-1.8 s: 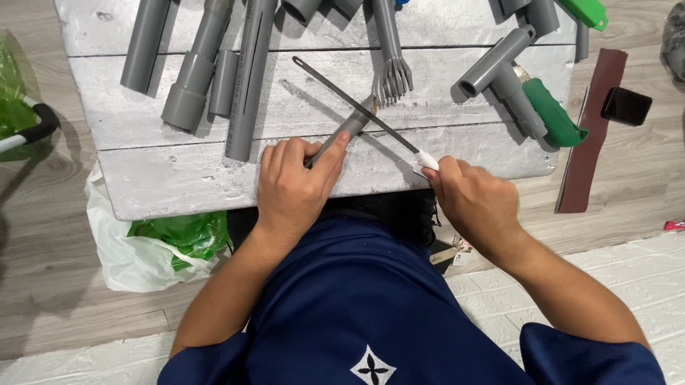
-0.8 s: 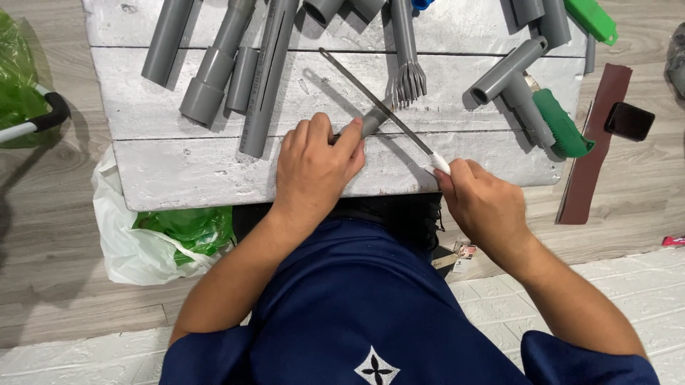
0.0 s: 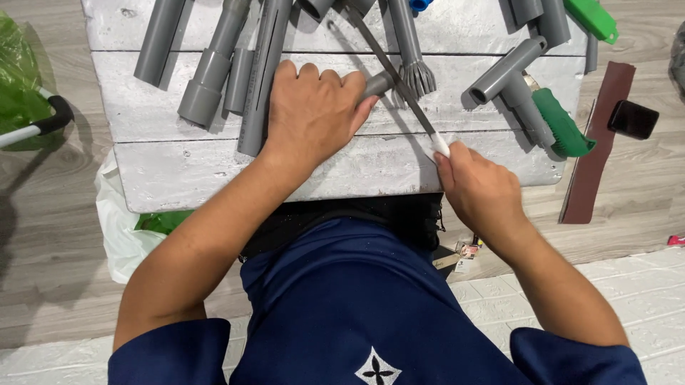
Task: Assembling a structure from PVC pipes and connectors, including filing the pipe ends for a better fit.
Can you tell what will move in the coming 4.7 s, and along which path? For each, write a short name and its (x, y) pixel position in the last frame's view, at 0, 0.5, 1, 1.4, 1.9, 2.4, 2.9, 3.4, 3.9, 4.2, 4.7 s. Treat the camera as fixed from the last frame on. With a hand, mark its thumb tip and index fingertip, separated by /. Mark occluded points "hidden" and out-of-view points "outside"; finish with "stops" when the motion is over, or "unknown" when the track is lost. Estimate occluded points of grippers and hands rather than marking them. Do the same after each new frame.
short grey PVC pipe with notched end: (349, 96) (352, 108) (357, 108) (359, 113) (362, 110) (364, 123) (368, 113) stops
thin metal saw blade: (398, 81) (402, 97) (405, 99) (406, 102) (402, 97) (405, 111) (409, 114) (408, 114) (405, 107) (400, 101) (399, 100)
white tissue: (441, 147) (438, 156) (437, 160) (438, 166) (430, 162) (439, 174) (438, 177) (441, 175) (442, 171) (431, 163) (440, 161)
left hand: (370, 90)/(337, 92) (374, 110)/(344, 111) (374, 109)/(345, 110) (377, 113)/(347, 113) (376, 114)/(344, 109) (376, 122)/(349, 116) (371, 115)/(351, 111) (367, 115)/(356, 98) stops
right hand: (440, 155)/(457, 165) (438, 169)/(455, 180) (435, 174)/(452, 184) (434, 174)/(450, 179) (429, 171)/(447, 184) (435, 183)/(453, 193) (435, 183)/(454, 194) (436, 184)/(454, 193) (440, 182)/(458, 191) (431, 174)/(450, 185) (437, 174)/(457, 184)

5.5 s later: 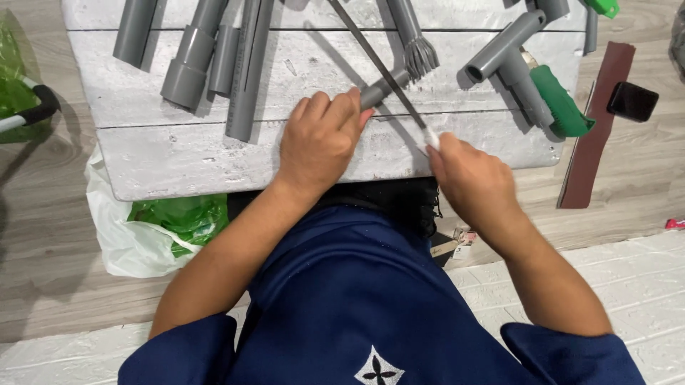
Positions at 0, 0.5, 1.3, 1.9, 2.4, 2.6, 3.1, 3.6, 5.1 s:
short grey PVC pipe with notched end: (366, 99) (362, 98) (351, 91) (302, 73) hidden hidden hidden hidden (305, 69)
thin metal saw blade: (387, 77) (398, 93) (414, 57) (418, 107) (418, 107) (418, 107) (418, 107) (418, 107) (498, 54)
white tissue: (432, 139) (439, 158) (436, 130) (516, 76) outside outside outside outside outside
left hand: (368, 102)/(354, 94) (364, 100)/(351, 88) (358, 92)/(340, 75) (347, 69)/(360, 58) (448, 6)/outside outside outside outside outside
right hand: (429, 150)/(453, 164) (438, 164)/(461, 177) (459, 118)/(448, 121) (506, 71)/(521, 49) outside outside outside outside (478, 136)/(490, 128)

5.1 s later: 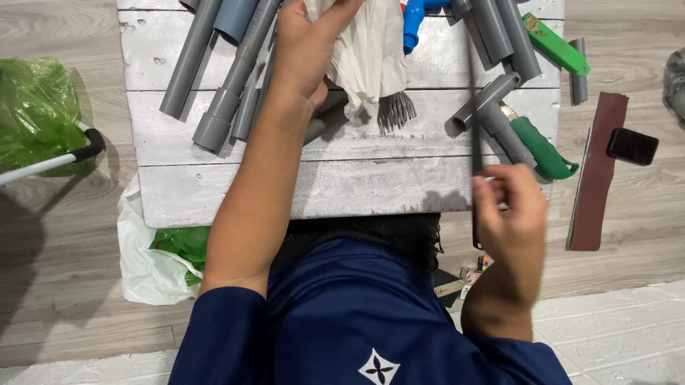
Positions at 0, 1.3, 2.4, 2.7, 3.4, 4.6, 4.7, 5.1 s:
thin metal saw blade: (474, 123) (405, 73) hidden hidden (386, 67) (401, 81) hidden hidden
white tissue: (366, 45) (379, 70) (412, 69) (399, 59) (380, 24) (378, 35) (378, 40) (410, 34)
left hand: (355, 0)/outside (380, 13)/(396, 31) (404, 47)/(414, 28) (384, 24)/(387, 18) (359, 6)/(367, 3) (343, 2)/outside (351, 5)/outside (396, 38)/(415, 25)
right hand: (474, 180)/(483, 173) (398, 28)/(405, 21) (431, 23)/(426, 20) (393, 52)/(417, 8) (398, 64)/(394, 23) (407, 59)/(402, 39) (404, 68)/(396, 52) (369, 76)/(383, 58)

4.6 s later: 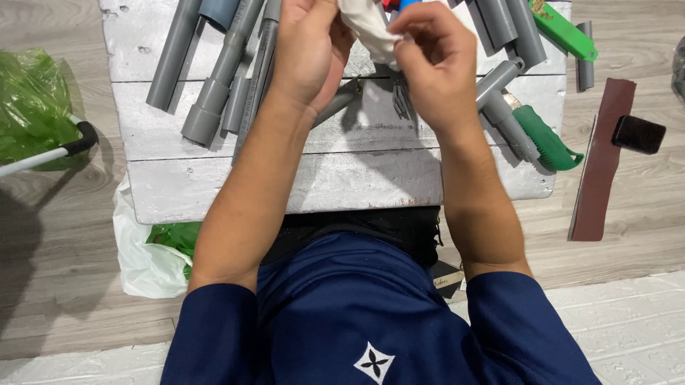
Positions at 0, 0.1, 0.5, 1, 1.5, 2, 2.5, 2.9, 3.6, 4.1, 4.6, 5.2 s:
short grey PVC pipe with notched end: (330, 109) (330, 109) (330, 109) (330, 109) (330, 109) (330, 109) (330, 109) (330, 109) (323, 116) (344, 127) (346, 130) (347, 140)
thin metal saw blade: (394, 70) hidden hidden hidden hidden (428, 0) hidden hidden (437, 82) (386, 103) (388, 105) (384, 119)
white tissue: (371, 26) (372, 30) (404, 23) (410, 50) (399, 52) (414, 66) (446, 60) (475, 52) (474, 137) (430, 151) (430, 152) (420, 165)
left hand: outside outside (390, 27)/(409, 13) (395, 46)/(420, 35) (393, 22)/(419, 7) (413, 56)/(407, 58) (431, 75)/(409, 68) (438, 90)/(399, 68) (339, 122)/(320, 98) (351, 130)/(347, 111) (356, 127)/(349, 113) (362, 135)/(336, 143)
right hand: (402, 50)/(397, 28) (400, 59)/(391, 42) (363, 67)/(378, 48) (443, 34)/(400, 81) (407, 42)/(382, 76) (444, 19)/(384, 51) (517, 0)/(457, 32) (499, 1)/(461, 45) (467, 141)/(468, 147) (431, 158)/(455, 170) (429, 160)/(454, 170) (425, 172)/(446, 182)

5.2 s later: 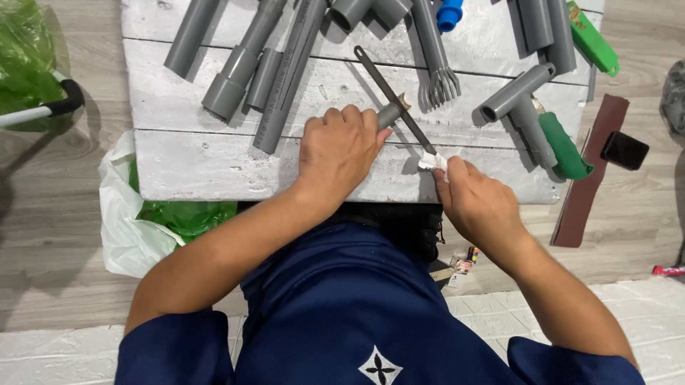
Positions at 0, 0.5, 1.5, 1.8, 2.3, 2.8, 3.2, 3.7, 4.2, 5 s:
short grey PVC pipe with notched end: (368, 128) (369, 125) (370, 122) (371, 122) (369, 120) (364, 121) (378, 130) (379, 128) stops
thin metal saw blade: (402, 111) (407, 118) (398, 105) (406, 121) (408, 122) (406, 119) (411, 117) (413, 127) (412, 124) (427, 128)
white tissue: (433, 163) (435, 172) (427, 162) (436, 174) (437, 176) (436, 175) (432, 175) (435, 184) (439, 187) (460, 184)
left hand: (383, 125)/(355, 130) (383, 121)/(354, 127) (383, 119)/(352, 124) (382, 119)/(353, 125) (382, 118)/(352, 123) (384, 125)/(356, 124) (392, 131)/(363, 131) (389, 127)/(362, 126) (390, 131)/(364, 125) (394, 134)/(361, 129)
right hand: (438, 170)/(457, 182) (438, 181)/(456, 191) (435, 178)/(454, 187) (441, 189)/(461, 195) (444, 193)/(464, 196) (440, 192)/(456, 196) (436, 195)/(453, 202) (437, 202)/(452, 207) (441, 203)/(456, 207) (453, 193)/(474, 200)

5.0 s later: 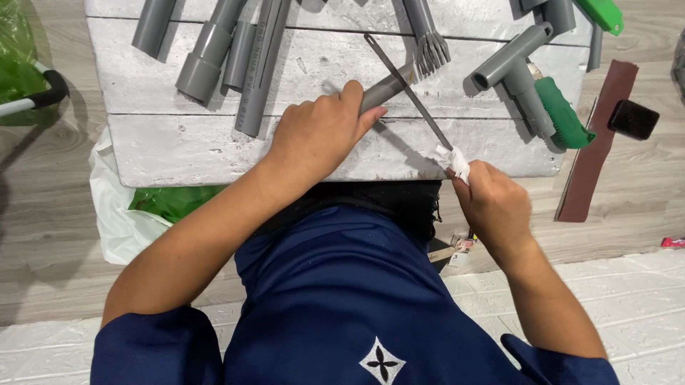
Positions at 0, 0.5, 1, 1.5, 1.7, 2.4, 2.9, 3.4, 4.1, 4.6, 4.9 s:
short grey PVC pipe with notched end: (366, 101) (362, 100) (352, 90) (353, 91) (352, 99) (348, 95) (345, 90) (360, 86) (361, 89) (360, 86) (357, 99)
thin metal saw blade: (417, 105) (411, 106) (416, 112) (414, 113) (414, 118) (413, 126) (404, 114) (482, 108) (420, 61) (385, 64) (386, 72)
white tissue: (455, 163) (445, 164) (451, 167) (446, 168) (447, 174) (444, 177) (435, 168) (493, 175) (441, 120) (404, 114) (404, 122)
left hand: (380, 111)/(345, 109) (371, 107)/(340, 104) (360, 92)/(334, 97) (363, 96)/(331, 97) (362, 95)/(331, 99) (360, 94)/(344, 103) (357, 89)/(336, 94) (367, 85)/(341, 92) (369, 95)/(346, 84) (368, 90)/(346, 79) (366, 97)/(340, 93)
right hand: (447, 172)/(470, 178) (445, 175)/(463, 180) (454, 178)/(471, 184) (449, 180)/(464, 187) (447, 185)/(463, 192) (448, 190)/(456, 189) (437, 185)/(450, 187) (490, 183)/(493, 187) (442, 136)/(453, 136) (413, 133)/(423, 129) (411, 142)/(423, 139)

